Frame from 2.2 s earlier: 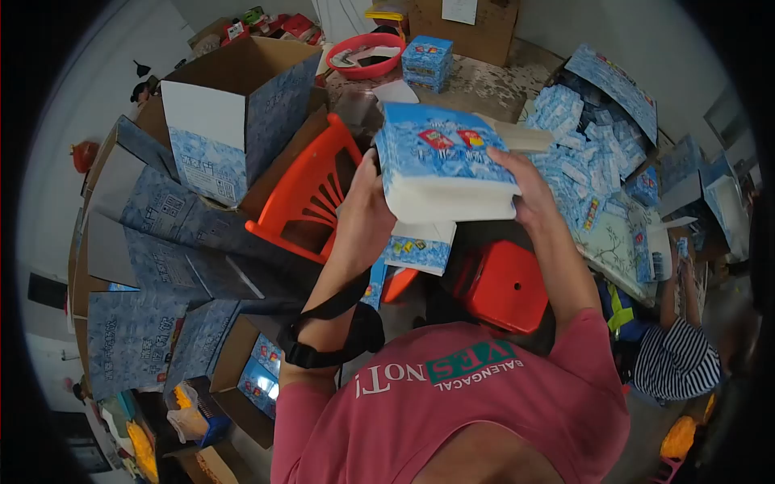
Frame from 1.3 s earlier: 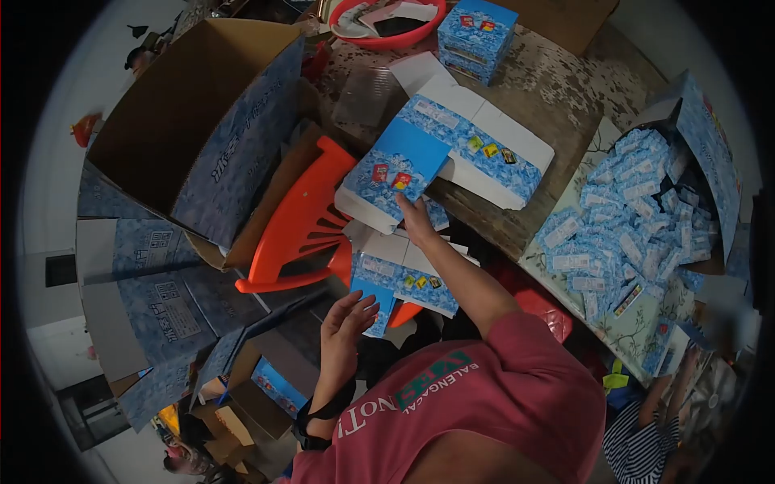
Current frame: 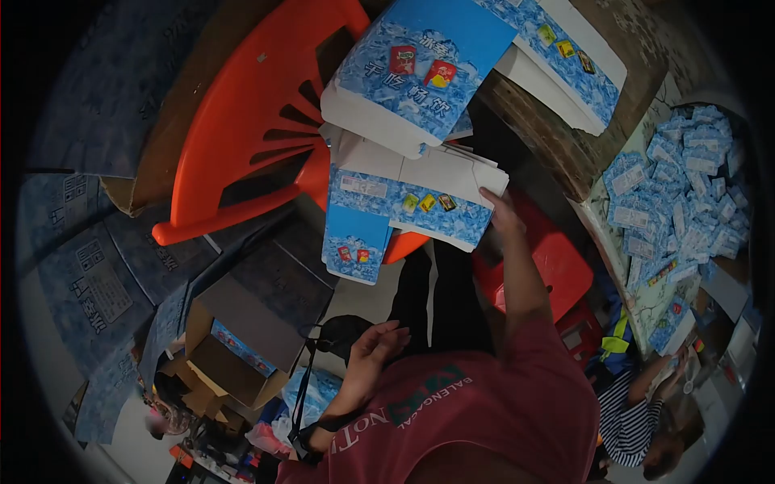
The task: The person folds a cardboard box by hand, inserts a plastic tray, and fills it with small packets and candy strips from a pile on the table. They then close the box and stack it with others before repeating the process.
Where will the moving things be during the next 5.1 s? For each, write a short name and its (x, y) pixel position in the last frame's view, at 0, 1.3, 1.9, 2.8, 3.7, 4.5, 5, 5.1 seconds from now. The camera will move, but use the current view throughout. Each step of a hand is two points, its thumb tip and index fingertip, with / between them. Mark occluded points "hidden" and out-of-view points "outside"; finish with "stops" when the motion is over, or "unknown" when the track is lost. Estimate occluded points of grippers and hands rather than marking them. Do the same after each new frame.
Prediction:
stack of flat blue box blanks: (400, 203) (352, 245) (307, 322) (547, 16) (488, 16) (507, 19) stops
thin stack of flat blue box blanks: hidden hidden hidden (440, 149) (440, 149) (459, 143) (459, 155) (457, 155)
black pouch with strap: (345, 336) (341, 339) (312, 391) (382, 371) (456, 295) (378, 332) (378, 333) (381, 325)
left hand: (391, 335)/(397, 323) (359, 274)/(390, 254) (353, 365)/(386, 340) (656, 218)/(627, 156) (595, 223)/(585, 210) (436, 331)/(437, 320) (431, 337)/(433, 325) (431, 335)/(433, 324)
right hand: (483, 190)/(485, 180) (445, 258)/(444, 240) (406, 382)/(410, 335) (705, 164)/(686, 132) (631, 63)/(628, 66) (485, 138)/(494, 127) (491, 177)/(498, 173) (486, 202)/(495, 204)

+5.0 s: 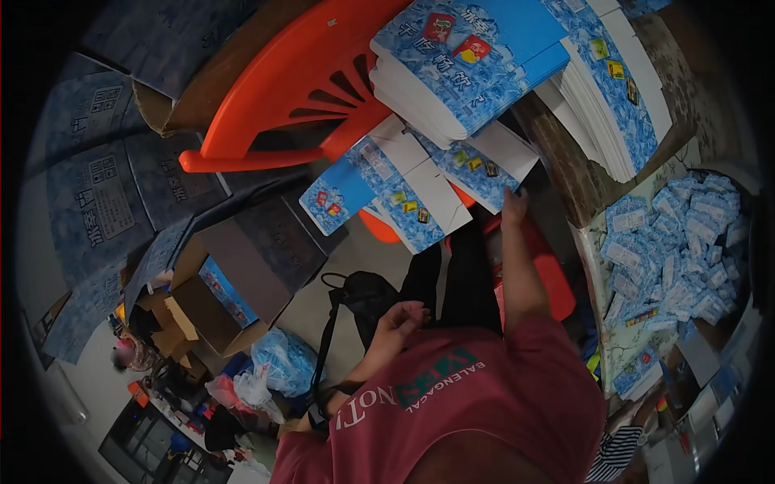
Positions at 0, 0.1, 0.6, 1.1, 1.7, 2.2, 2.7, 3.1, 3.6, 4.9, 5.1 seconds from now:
thin stack of flat blue box blanks: (385, 188) (385, 188) (420, 180) (406, 183) (571, 84) (583, 38) stops
orange plastic chair: (321, 109) (321, 109) (321, 109) (321, 109) (321, 109) (348, 131) (364, 143) (363, 152) (402, 167) (361, 184) (364, 181)
red plastic stool: (542, 272) (542, 272) (542, 272) (542, 272) (542, 272) (542, 272) (542, 272) (537, 298) (541, 296) (539, 308) (536, 282)
black pouch with strap: (369, 300) (375, 293) (367, 301) (368, 288) (320, 320) (330, 265) (297, 203) (301, 281) (326, 245) (336, 298) (340, 300)
left hand: (418, 314)/(421, 305) (418, 312)/(422, 304) (420, 310)/(424, 301) (407, 320)/(411, 309) (242, 294)/(241, 272) (220, 180)/(180, 165) (220, 163)/(204, 165) (222, 195)/(207, 198) (291, 233)/(277, 236) (342, 288)/(340, 270) (339, 290)/(336, 271)
right hand: (504, 187)/(511, 185) (493, 209)/(500, 213) (490, 183)/(494, 180) (465, 211)/(468, 203) (734, 226)/(731, 195) (665, 210)/(672, 197) (566, 372)/(566, 377) (555, 347)/(554, 348) (556, 334)/(555, 335) (524, 301)/(529, 294) (529, 286)/(534, 277)

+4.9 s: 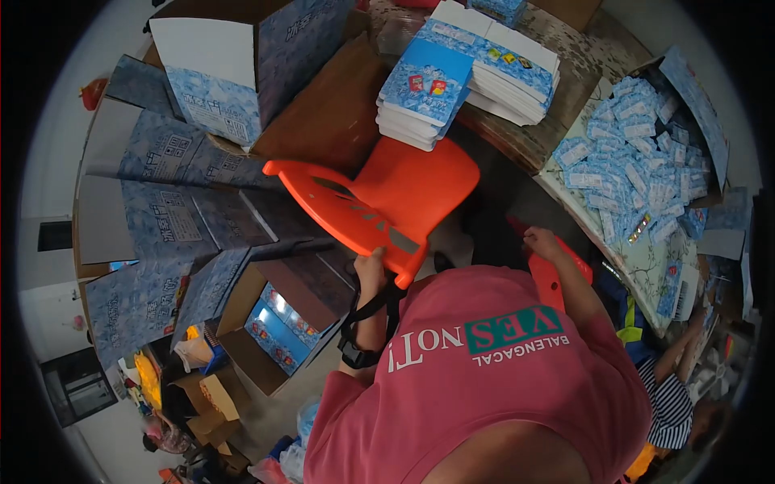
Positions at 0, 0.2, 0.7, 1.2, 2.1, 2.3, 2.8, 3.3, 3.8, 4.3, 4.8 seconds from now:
stack of flat blue box blanks: (470, 73) (470, 73) (470, 73) (470, 73) (472, 73) (475, 71) (482, 64) (467, 74) (463, 187) (455, 193) (449, 203)
orange plastic chair: (381, 206) (383, 200) (380, 198) (358, 146) stops
red plastic stool: (555, 272) (541, 252) (552, 257) (562, 263) stops
black pouch with strap: (378, 309) (381, 307) (386, 325) (393, 280) (405, 255) stops
left hand: (382, 248)/(378, 238) (381, 242)/(375, 234) (365, 212)/(346, 199) (389, 270)/(381, 244) (421, 24)/(410, 42) (438, 27)/(419, 44) (441, 35)/(423, 44) (398, 57)/(387, 52) (421, 216)/(418, 209) (422, 219)/(421, 220) (418, 216)/(419, 219)
right hand: (524, 239)/(526, 235) (521, 225)/(523, 219) (404, 315)/(387, 297) (409, 268)/(419, 273) (555, 102)/(542, 107) (558, 86)/(547, 94) (544, 68)/(540, 74) (579, 105)/(575, 91) (521, 151)/(511, 134) (485, 152)/(482, 144) (469, 156)/(474, 146)

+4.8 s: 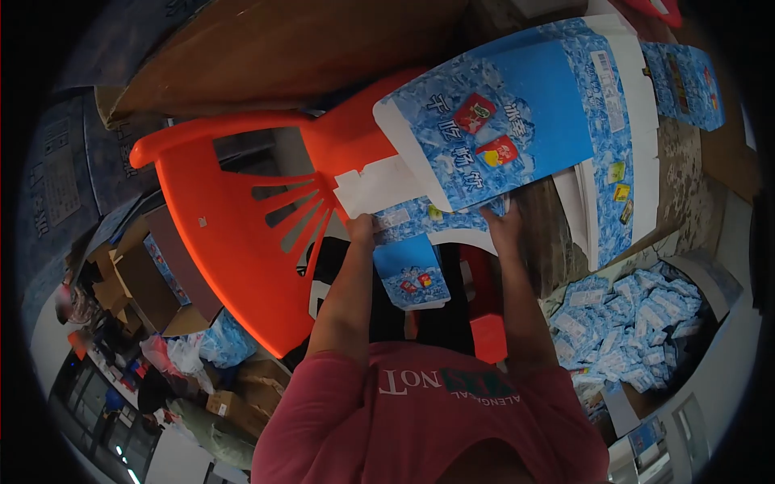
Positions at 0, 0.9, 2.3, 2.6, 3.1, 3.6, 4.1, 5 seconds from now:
stack of flat blue box blanks: (569, 127) (569, 127) (586, 152) (576, 151) (571, 148) (580, 147) (593, 167) (530, 219)
stack of flat blue box blanks: (418, 224) (381, 184) (440, 244) stops
left hand: (370, 219)/(370, 218) (346, 153)/(330, 148) (589, 80)/(537, 40) (585, 77)/(539, 42) (581, 74)/(533, 40) (602, 45)/(547, 20) (661, 81)/(596, 75) (439, 214)/(423, 190)
right hand: (483, 208)/(500, 193) (440, 198)/(446, 182) (645, 243)/(638, 230) (577, 278)/(574, 271) (598, 306)/(594, 304) (633, 248)/(616, 238) (638, 236)/(622, 220) (644, 267)/(634, 245)

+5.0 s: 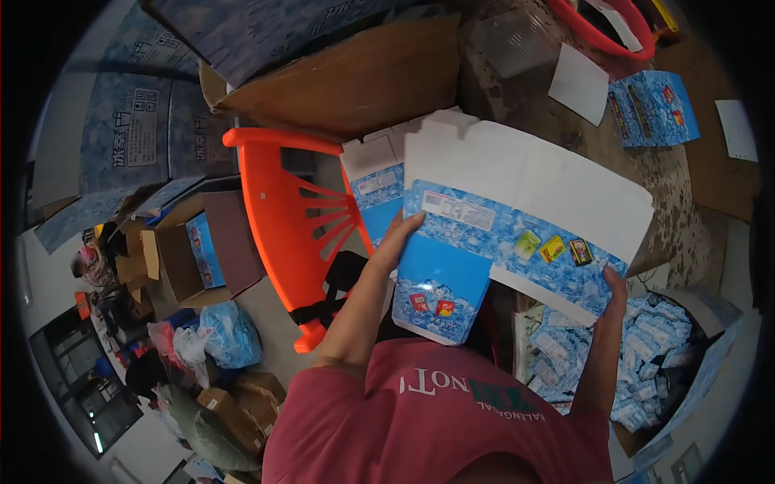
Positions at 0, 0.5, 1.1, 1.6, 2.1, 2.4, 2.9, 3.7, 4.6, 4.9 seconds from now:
stack of flat blue box blanks: (496, 230) (401, 191) (401, 190) (406, 194) (396, 195) (396, 192) (408, 201) (401, 200) stops
left hand: (422, 213)/(419, 206) (342, 202)/(353, 198) (354, 196)/(341, 200) (356, 192)/(344, 199) (349, 189)/(339, 192) (353, 188)/(349, 192) (418, 187)/(398, 166) (533, 309)/(551, 281) (549, 306)/(567, 302) (467, 253)/(461, 229)
right hand: (604, 271)/(599, 258) (461, 164)/(475, 140) (446, 169)/(469, 142) (516, 242)/(537, 225) (521, 243)/(540, 229) (520, 244)/(543, 232) (478, 375)/(477, 375) (530, 462)/(536, 460) (546, 476)/(552, 473) (506, 411)/(508, 405)

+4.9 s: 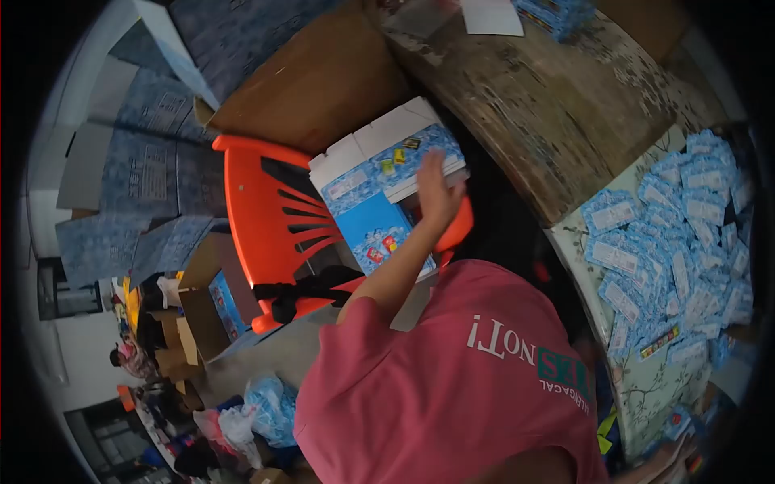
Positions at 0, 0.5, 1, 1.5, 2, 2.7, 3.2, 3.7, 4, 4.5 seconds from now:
pile of small blue packets: (672, 242) (691, 249) (693, 245) (692, 243) (700, 244) stops
blue and white folding box: hidden (377, 180) (363, 177) (324, 162) (608, 119) (651, 96) (595, 136) (611, 130) (611, 130) (612, 142)
left hand: (461, 179)/(440, 151) (348, 191)/(327, 205) (316, 178)/(313, 187) (261, 156)/(253, 162) (463, 10)/(469, 9) (606, 19)/outside (593, 129)/(589, 103) (599, 97)/(597, 85) (611, 152)/(603, 147) (602, 119)/(617, 124)
right hand: (602, 381)/(601, 374) (585, 231)/(595, 209) (638, 242)/(652, 219) (643, 227)/(650, 211) (633, 137)/(660, 103) (663, 114)/(654, 107) (644, 156)/(642, 150) (649, 186)/(650, 169) (621, 196)/(647, 177) (686, 143)/(683, 131)

